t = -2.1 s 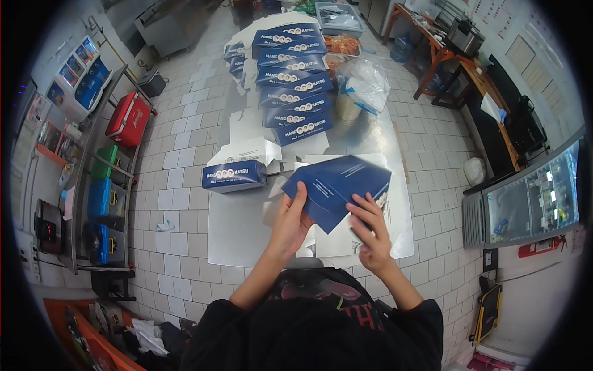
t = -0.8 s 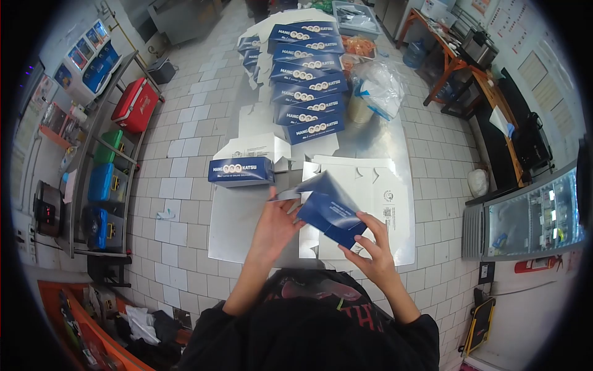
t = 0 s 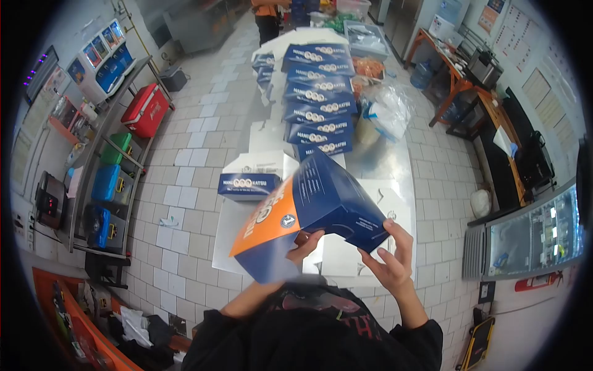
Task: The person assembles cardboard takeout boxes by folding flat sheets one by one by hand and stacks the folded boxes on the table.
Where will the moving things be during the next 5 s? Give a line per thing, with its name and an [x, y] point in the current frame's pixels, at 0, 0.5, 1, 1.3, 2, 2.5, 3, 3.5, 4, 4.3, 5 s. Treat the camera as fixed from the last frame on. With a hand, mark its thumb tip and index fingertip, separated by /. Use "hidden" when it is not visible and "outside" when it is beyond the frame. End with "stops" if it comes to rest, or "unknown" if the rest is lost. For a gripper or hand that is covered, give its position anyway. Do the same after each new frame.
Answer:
blue and orange cardboard takeout box: [320, 208] [339, 208] [339, 214] [360, 188] [287, 194] [253, 204] [255, 200] stops
blue and orange cardboard takeout box: [250, 181] [250, 181] [250, 181] [257, 188] [242, 213] [257, 230] [289, 214] stops
blue and orange cardboard takeout box: [347, 255] [347, 255] [347, 255] [347, 255] [347, 255] [347, 255] [347, 255] [347, 255] [377, 226] [378, 228] [400, 224]
left hand: [320, 234]/[308, 233] [322, 221]/[317, 226] [284, 248]/[292, 241] [243, 205]/[239, 192] [242, 240]/[242, 238] [239, 239]/[238, 237] [268, 241]/[266, 239] [318, 249]/[316, 240] [307, 238]/[309, 229] [304, 229]/[308, 227] [323, 216]/[334, 218]
right hand: [364, 251]/[378, 249] [345, 258]/[363, 253] [371, 234]/[390, 214] [398, 218]/[406, 206] [321, 210]/[324, 196] [281, 220]/[288, 201] [320, 270]/[324, 251] [317, 263]/[332, 246] [316, 260]/[332, 243] [315, 258]/[329, 239] [367, 269]/[368, 261]

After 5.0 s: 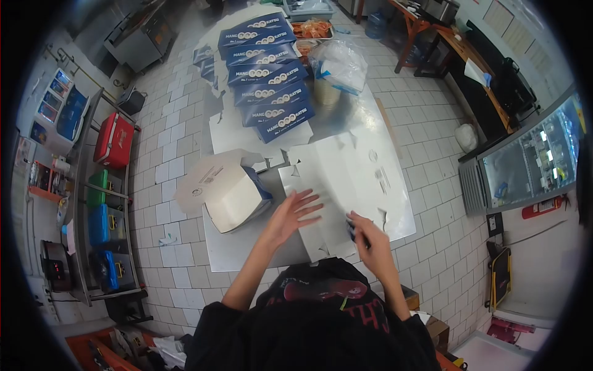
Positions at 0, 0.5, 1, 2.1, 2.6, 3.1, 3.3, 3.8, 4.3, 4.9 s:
blue and orange cardboard takeout box: [352, 187] [346, 199] [333, 195] [379, 198] [383, 190] [367, 196] [359, 202] [356, 187] [365, 199] [362, 209]
left hand: [295, 191]/[309, 189] [314, 204]/[326, 208] [325, 215]/[319, 204] [361, 232]/[348, 180] [340, 235]/[362, 201] [339, 233]/[347, 189] [349, 228]/[340, 180] [346, 232]/[353, 189] [331, 215]/[300, 164] [299, 210]/[296, 182]
right hand: [357, 235]/[355, 226] [365, 251]/[353, 249] [336, 242]/[318, 226] [357, 230]/[364, 230] [420, 190]/[407, 195] [371, 209]/[378, 215] [362, 203]/[367, 207] [357, 200]/[356, 191] [365, 208]/[364, 201] [371, 233]/[376, 196]

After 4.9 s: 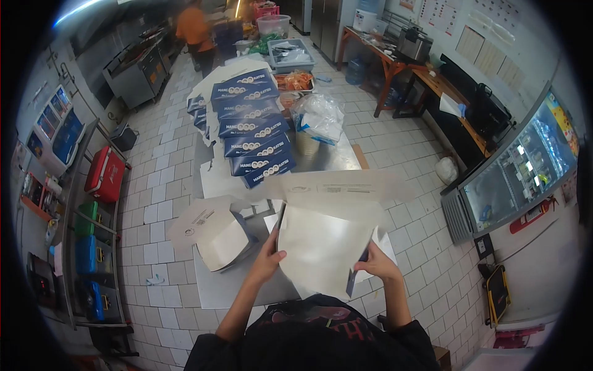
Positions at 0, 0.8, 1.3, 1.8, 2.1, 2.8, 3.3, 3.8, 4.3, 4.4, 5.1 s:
blue and orange cardboard takeout box: [326, 237] [325, 228] [330, 234] [317, 230] [319, 233] [344, 208] [340, 219] [311, 231] [259, 231] [235, 231] [216, 234]
blue and orange cardboard takeout box: [324, 258] [324, 258] [324, 258] [324, 258] [324, 258] [324, 258] [324, 258] [324, 258] [324, 258] [324, 258] [317, 239]
left hand: [282, 248]/[279, 225] [318, 215]/[319, 207] [324, 227]/[328, 224] [315, 216]/[321, 215] [317, 226]/[325, 220] [325, 221]/[321, 219] [320, 225]/[315, 228] [308, 232]/[300, 237] [265, 269]/[265, 258] [208, 273]/[215, 268] [200, 255]/[189, 252]
right hand: [347, 265]/[352, 233] [355, 249]/[340, 232] [342, 252]/[347, 231] [333, 266]/[334, 249] [340, 258]/[355, 234] [357, 249]/[368, 234] [350, 259]/[367, 243] [325, 261]/[341, 245] [292, 239]/[305, 220] [264, 229]/[275, 212] [279, 266]/[293, 246]

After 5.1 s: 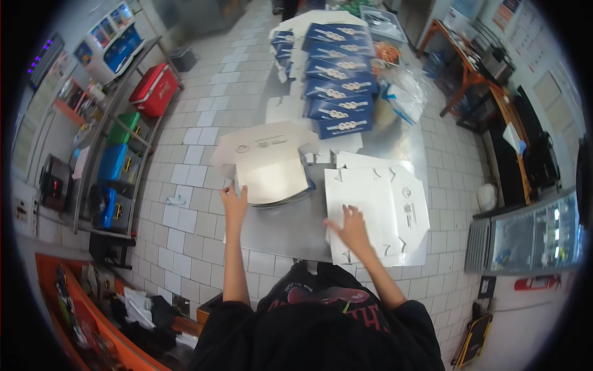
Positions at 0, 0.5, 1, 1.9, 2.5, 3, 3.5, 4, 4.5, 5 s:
blue and orange cardboard takeout box: [372, 209] [380, 212] [351, 195] [371, 201] [393, 177] [417, 219] [442, 193] [440, 213] [413, 198] [392, 197]
left hand: [246, 187]/[233, 181] [269, 197]/[266, 188] [320, 196]/[339, 203] [358, 212]/[351, 205] [384, 209]/[373, 204] [403, 250]/[414, 203] [400, 226]/[422, 186] [401, 228]/[412, 186] [353, 177]/[361, 173] [408, 225]/[411, 202]
right hand: [326, 223]/[346, 207] [351, 233]/[352, 223] [364, 253]/[357, 227] [352, 266]/[357, 259] [393, 244]/[396, 247] [451, 216]/[431, 209] [440, 224]/[443, 229] [409, 226]/[415, 219] [429, 228]/[432, 213] [405, 228]/[422, 202]

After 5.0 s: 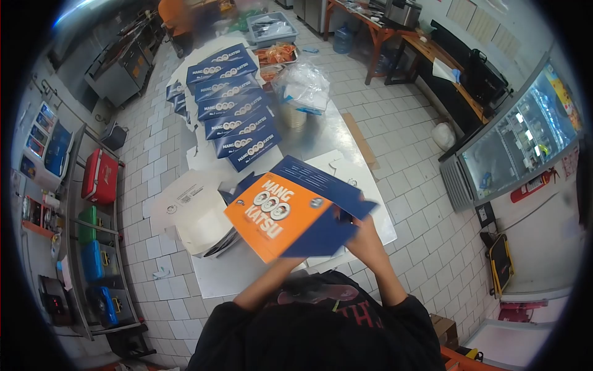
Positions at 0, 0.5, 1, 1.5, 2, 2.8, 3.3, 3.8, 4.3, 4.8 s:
blue and orange cardboard takeout box: [298, 209] [323, 201] [319, 203] [315, 200] [325, 185] [256, 209] [198, 217] stops
blue and orange cardboard takeout box: [338, 172] [338, 172] [338, 172] [338, 172] [338, 172] [338, 172] [338, 172] [306, 216] [305, 232] [326, 226]
left hand: [337, 223]/[329, 200] [303, 177]/[315, 171] [295, 187]/[306, 178] [304, 199]/[309, 184] [326, 206]/[313, 209] [271, 250]/[252, 222] [191, 253]/[181, 249] [190, 253]/[182, 249] [264, 222]/[286, 227] [299, 233]/[311, 234]
right hand: [332, 229]/[339, 196] [337, 261]/[333, 247] [320, 258]/[317, 236] [327, 227]/[335, 207] [356, 215]/[365, 193] [284, 202]/[296, 183] [237, 214]/[243, 197] [291, 237]/[294, 223] [328, 286]/[321, 273] [346, 274]/[318, 264]

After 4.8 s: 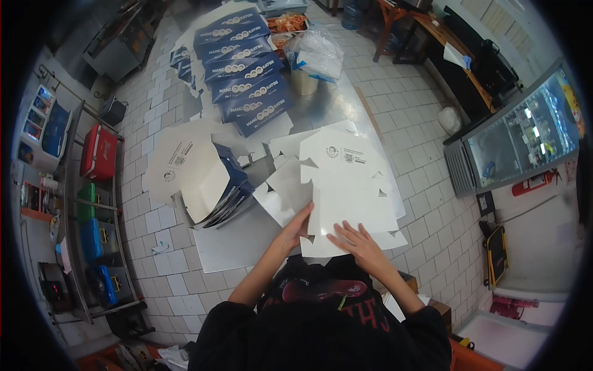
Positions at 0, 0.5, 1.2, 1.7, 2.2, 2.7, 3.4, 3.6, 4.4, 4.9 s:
blue and orange cardboard takeout box: [345, 193] [330, 173] [334, 165] [392, 164] [406, 139] [408, 147] [375, 170] [383, 188] [382, 201] [336, 281]
left hand: [311, 202]/[322, 204] [343, 188]/[332, 185] [383, 187]/[363, 195] [430, 204]/[397, 176] [412, 204]/[418, 171] [411, 205]/[410, 170] [357, 220]/[339, 195] [358, 220]/[339, 196] [380, 202]/[376, 190] [329, 296]/[316, 277]
right hand: [358, 248]/[331, 235] [376, 220]/[371, 213] [399, 200]/[402, 198] [415, 209]/[412, 206] [447, 148]/[424, 152] [415, 175]/[420, 171] [431, 159]/[421, 161] [428, 185]/[408, 168] [413, 237]/[419, 220] [380, 288]/[365, 283]

